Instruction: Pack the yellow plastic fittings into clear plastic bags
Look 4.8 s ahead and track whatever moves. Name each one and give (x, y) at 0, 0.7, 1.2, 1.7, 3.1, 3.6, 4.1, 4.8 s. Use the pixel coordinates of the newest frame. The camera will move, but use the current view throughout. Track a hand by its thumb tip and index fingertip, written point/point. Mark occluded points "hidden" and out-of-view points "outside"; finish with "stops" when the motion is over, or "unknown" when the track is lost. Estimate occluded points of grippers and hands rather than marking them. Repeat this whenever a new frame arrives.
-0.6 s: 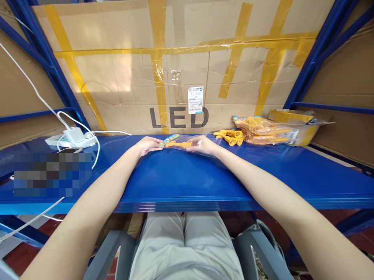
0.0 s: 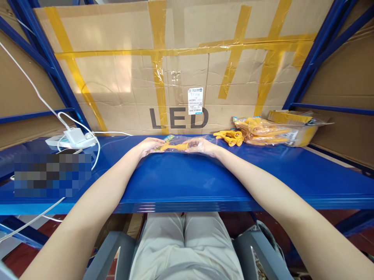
clear plastic bag with colorful header: (184, 145) (178, 147) (177, 147) hidden (166, 144) (176, 146) (181, 148) (186, 149)
yellow plastic fitting: (175, 147) (165, 151) (169, 152) hidden (160, 150) (166, 151) (170, 153) (176, 155)
yellow plastic fitting: hidden hidden hidden hidden (191, 144) (189, 144) (182, 149) (183, 144)
left hand: (166, 147)/(166, 142) (161, 146)/(163, 143) (170, 145)/(173, 146) unknown
right hand: (185, 152)/(182, 144) (184, 153)/(180, 149) (185, 153)/(180, 149) (223, 137)/(223, 133) (194, 147)/(192, 143) (192, 148)/(191, 145) (186, 157)/(184, 148) (188, 149)/(190, 144)

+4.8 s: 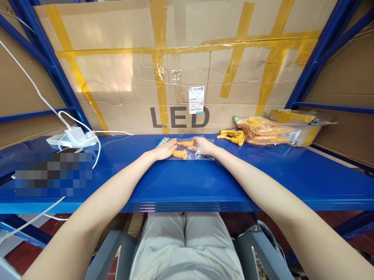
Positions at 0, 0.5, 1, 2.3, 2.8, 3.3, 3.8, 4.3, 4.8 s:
clear plastic bag with colorful header: (186, 149) (188, 149) (187, 148) (170, 143) (170, 143) (170, 146) (172, 146) (175, 147) (178, 148)
yellow plastic fitting: (176, 154) (179, 155) (177, 154) (163, 150) (163, 150) (163, 152) (164, 152) (167, 154) (169, 155)
yellow plastic fitting: (184, 143) (185, 143) (183, 144) (165, 139) (165, 140) (166, 142) (167, 141) (171, 143) (174, 144)
yellow plastic fitting: hidden hidden hidden hidden (208, 145) (207, 145) (208, 141) (197, 145) (195, 140)
left hand: (178, 145)/(177, 141) (180, 146)/(181, 143) (178, 145)/(177, 142) (162, 142)/(158, 139) (164, 143)/(159, 141) (161, 138)/(157, 143) (167, 141)/(165, 139) (170, 142)/(168, 140) (173, 142)/(172, 142)

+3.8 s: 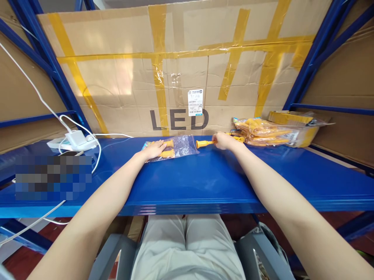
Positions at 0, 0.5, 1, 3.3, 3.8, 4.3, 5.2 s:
clear plastic bag with colorful header: (172, 148) (175, 149) (178, 150) (178, 150) (182, 151) (181, 151) (169, 146)
yellow plastic fitting: (164, 154) (167, 156) (169, 157) (171, 156) (172, 157) (172, 157) (163, 153)
yellow plastic fitting: (167, 143) (171, 145) (174, 146) (171, 146) (176, 147) (176, 146) (166, 143)
yellow plastic fitting: (207, 143) (196, 146) (195, 142) (179, 144) (185, 146) (185, 145) (174, 141)
yellow plastic fitting: hidden hidden hidden (235, 141) (235, 141) (235, 141) (222, 145)
left hand: (167, 143)/(165, 141) (170, 144)/(168, 142) (172, 144)/(171, 144) (163, 138)/(166, 140) (172, 143)/(173, 142) (173, 147)/(174, 147) (164, 144)/(164, 143)
right hand: (217, 145)/(213, 143) (207, 147)/(202, 147) (203, 148)/(201, 144) (186, 150)/(187, 147) (187, 157)/(182, 155) (187, 154)/(182, 150) (218, 141)/(217, 145)

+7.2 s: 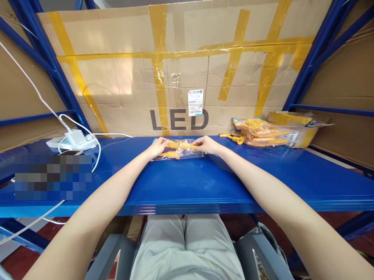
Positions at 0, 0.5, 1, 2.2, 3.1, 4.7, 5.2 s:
yellow plastic fitting: (191, 146) (180, 149) (177, 149) hidden hidden hidden hidden
yellow plastic fitting: (233, 138) (233, 138) (233, 138) (232, 138) (215, 144) (185, 151) (184, 150)
right hand: (191, 151)/(189, 149) (190, 148)/(190, 146) (193, 153)/(185, 150) (227, 136)/(229, 135) (217, 147)/(215, 145) (183, 151)/(182, 149) (190, 149)/(192, 148)

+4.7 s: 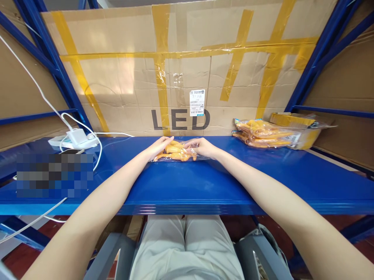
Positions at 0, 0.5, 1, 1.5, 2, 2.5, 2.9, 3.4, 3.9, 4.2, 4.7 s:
clear plastic bag with colorful header: (180, 151) (180, 150) (180, 151) (180, 151) (184, 153) (194, 160) (194, 159) (188, 162) (189, 159) (189, 161) (188, 164)
left hand: (175, 138)/(173, 141) (175, 138)/(173, 141) (171, 141)/(170, 140) (170, 142)/(171, 139) (174, 141)/(172, 141) (174, 143)/(175, 143) (174, 144)/(175, 147) (178, 143)/(175, 146) (174, 144)/(170, 144) (178, 143)/(173, 142) (174, 147)/(172, 145)
right hand: (185, 151)/(183, 149) (191, 149)/(193, 148) (191, 151)/(192, 147) (193, 145)/(195, 147) (207, 137)/(205, 140) (208, 138)/(211, 144) (204, 144)/(206, 143) (199, 145)/(200, 144) (201, 145)/(202, 143) (199, 145)/(199, 143) (203, 146)/(200, 144)

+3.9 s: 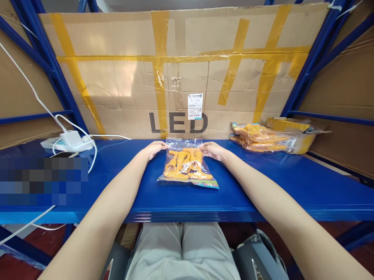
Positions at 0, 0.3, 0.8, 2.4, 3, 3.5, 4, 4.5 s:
clear plastic bag with colorful header: (186, 163) (186, 165) (186, 168) (187, 172) (196, 149) (260, 121) (262, 127) (269, 127)
left hand: (171, 148)/(167, 147) (175, 147)/(170, 146) (171, 151)/(170, 148) (176, 143)/(179, 147) (162, 138)/(168, 138) (155, 142)/(161, 142) (157, 143)/(162, 143) (157, 145)/(162, 143)
right hand: (199, 149)/(200, 148) (197, 150)/(197, 147) (201, 150)/(198, 148) (195, 152)/(194, 154) (207, 137)/(204, 137) (269, 122)/(275, 124) (261, 123)/(282, 121) (235, 126)/(240, 116)

